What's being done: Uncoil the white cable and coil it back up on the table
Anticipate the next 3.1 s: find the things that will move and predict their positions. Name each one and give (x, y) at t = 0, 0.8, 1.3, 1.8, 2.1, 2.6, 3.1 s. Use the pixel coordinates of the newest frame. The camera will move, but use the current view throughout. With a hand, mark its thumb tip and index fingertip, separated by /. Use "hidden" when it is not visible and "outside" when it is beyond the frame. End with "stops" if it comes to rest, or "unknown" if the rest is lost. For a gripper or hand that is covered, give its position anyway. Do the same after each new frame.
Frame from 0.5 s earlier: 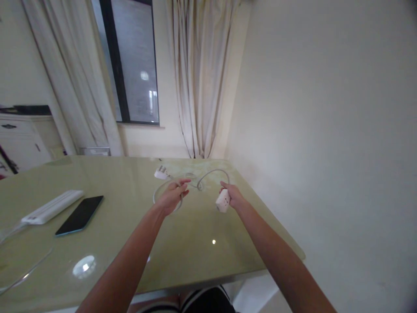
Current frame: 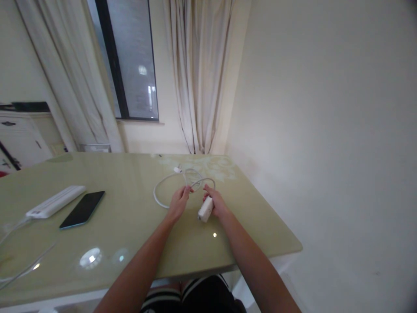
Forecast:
white power strip with cable: (206, 209) (206, 194) (194, 196) (186, 188) (185, 187) (185, 190) (184, 182)
left hand: (189, 186)/(192, 193) (206, 205)/(198, 209) (195, 200)/(193, 200) (190, 194)/(193, 190) (197, 195)/(198, 192) (202, 198)/(202, 194) (201, 198)/(200, 189)
right hand: (205, 184)/(205, 189) (215, 180)/(213, 188) (208, 186)/(198, 188) (198, 192)/(197, 188) (203, 188)/(204, 184) (199, 196)/(203, 182) unknown

